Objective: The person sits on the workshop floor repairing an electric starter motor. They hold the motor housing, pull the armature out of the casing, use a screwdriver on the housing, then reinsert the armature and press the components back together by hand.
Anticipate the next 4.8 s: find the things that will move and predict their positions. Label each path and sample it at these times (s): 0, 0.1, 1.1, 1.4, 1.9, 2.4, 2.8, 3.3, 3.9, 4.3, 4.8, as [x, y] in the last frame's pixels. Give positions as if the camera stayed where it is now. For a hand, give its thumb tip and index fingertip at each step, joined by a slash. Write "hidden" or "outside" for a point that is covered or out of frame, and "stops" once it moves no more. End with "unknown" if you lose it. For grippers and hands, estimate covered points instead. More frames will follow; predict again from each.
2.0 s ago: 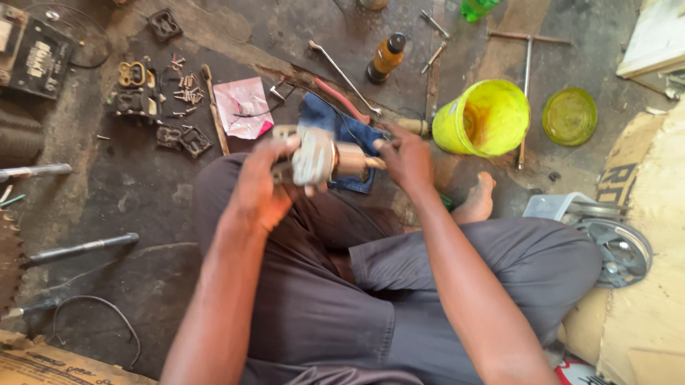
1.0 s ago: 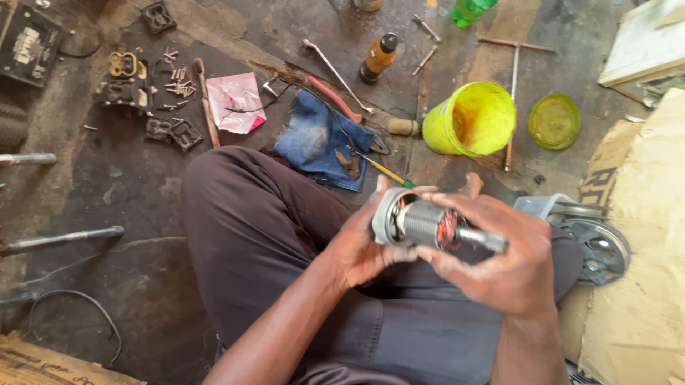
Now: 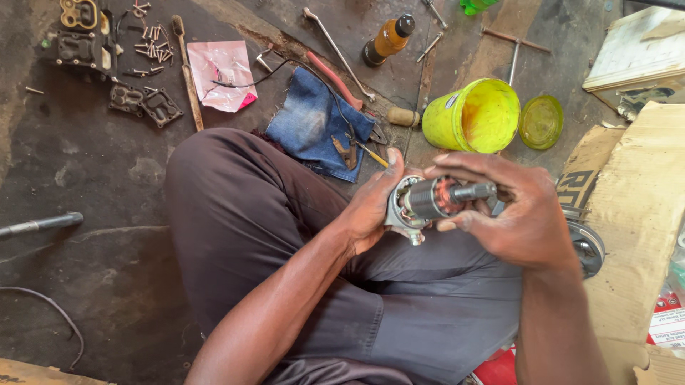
armature with copper windings and shaft: [433, 198] [430, 191] [436, 208] [438, 212] [439, 213] [438, 209] [437, 205] [439, 210] [439, 205] stops
left hand: [390, 153]/[434, 181] [387, 148]/[433, 179] [397, 156]/[440, 191] [399, 155]/[444, 191] [400, 158]/[445, 195] [396, 157]/[443, 189] [394, 156]/[438, 183] [391, 157]/[443, 188] stops
right hand: [444, 219]/[445, 158] [433, 216]/[446, 159] [520, 219]/[493, 211] [484, 228]/[510, 204] [490, 237]/[516, 212] [515, 221]/[519, 220] [514, 224]/[508, 204] [526, 231]/[504, 214] [503, 221]/[515, 209] [505, 210]/[520, 208] [519, 208]/[505, 190]

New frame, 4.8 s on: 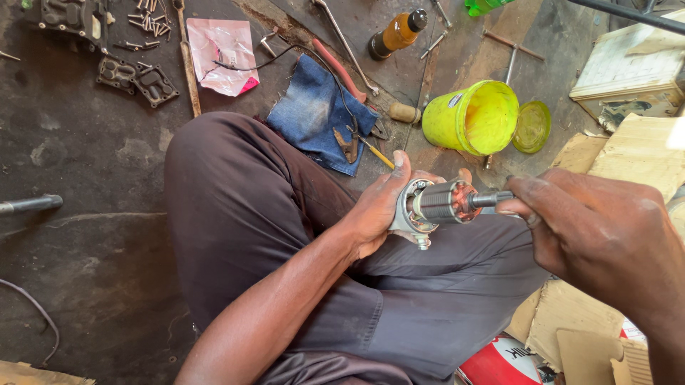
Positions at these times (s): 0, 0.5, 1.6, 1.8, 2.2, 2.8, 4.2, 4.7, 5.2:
armature with copper windings and shaft: [448, 202] [445, 206] [449, 217] [451, 213] [451, 210] [454, 215] [446, 211] stops
left hand: [400, 152]/[444, 186] [397, 154]/[442, 182] [390, 171]/[436, 173] [394, 167]/[439, 176] [397, 161]/[445, 183] [404, 163]/[448, 191] [392, 162]/[444, 187] stops
right hand: [526, 208]/[515, 190] [526, 225]/[513, 203] [525, 252]/[526, 224] [544, 240]/[523, 209] [506, 238]/[531, 219] [518, 239]/[511, 220] [511, 237]/[519, 208] [538, 240]/[511, 200] [540, 239]/[509, 215]

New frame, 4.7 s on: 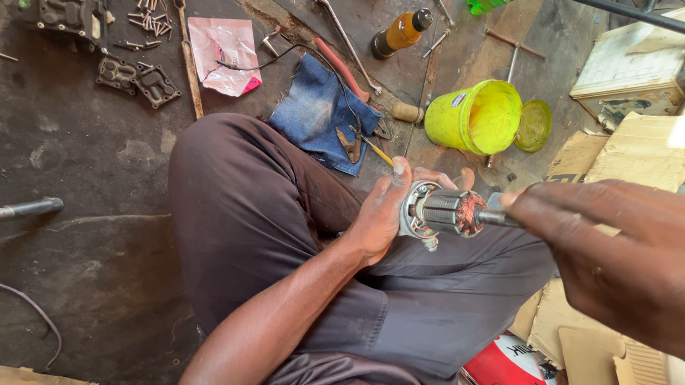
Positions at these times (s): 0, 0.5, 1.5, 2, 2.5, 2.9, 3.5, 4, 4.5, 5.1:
round metal motor end housing: [416, 211] [417, 213] [418, 213] [418, 214] [421, 214] [428, 224] [432, 253] [421, 253] [419, 250] [408, 205]
armature with copper windings and shaft: [453, 212] [455, 215] [453, 207] [454, 213] [458, 217] [468, 231] [464, 257] [451, 260] [469, 266] [486, 260]
left hand: [397, 161]/[449, 187] [398, 162]/[450, 189] [401, 160]/[448, 190] [401, 163]/[447, 190] [409, 168]/[450, 193] [425, 181]/[457, 208] [450, 231]/[449, 236] [437, 226]/[440, 238] [433, 225]/[441, 238] [407, 176]/[426, 175]
right hand: [547, 242]/[520, 202] [548, 241]/[518, 217] [522, 212]/[528, 198] [512, 222]/[525, 210] [531, 237]/[531, 216] [526, 255]/[514, 202] [446, 274]/[455, 250] [451, 285]/[456, 236] [453, 287]/[463, 248] [476, 287]/[481, 240]

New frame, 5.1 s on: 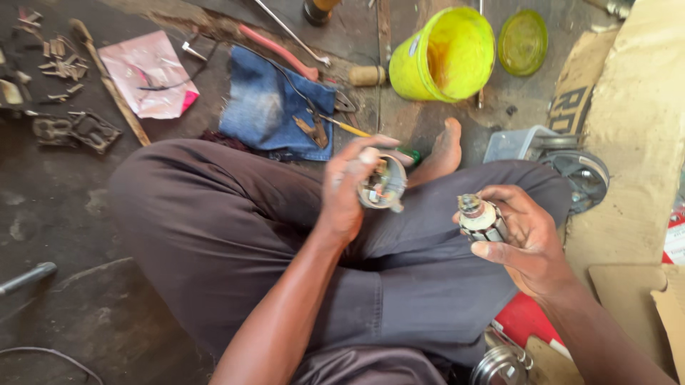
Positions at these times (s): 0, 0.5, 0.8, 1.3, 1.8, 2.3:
round metal motor end housing: [381, 182] [242, 136] [241, 134] [253, 138] [283, 151] [302, 154]
armature with copper windings and shaft: [481, 219] [381, 141] [361, 160] [355, 158] [355, 158] hidden
left hand: [370, 152]/[394, 143] [198, 107]/[236, 92] [196, 107]/[232, 95] [210, 109]/[247, 96] [247, 122]/[286, 111] [264, 131]/[310, 117]
right hand: [477, 248]/[476, 196] [378, 160]/[378, 124] [370, 177]/[367, 143] [353, 198]/[349, 159] [347, 185]/[337, 165] [303, 178]/[310, 147]

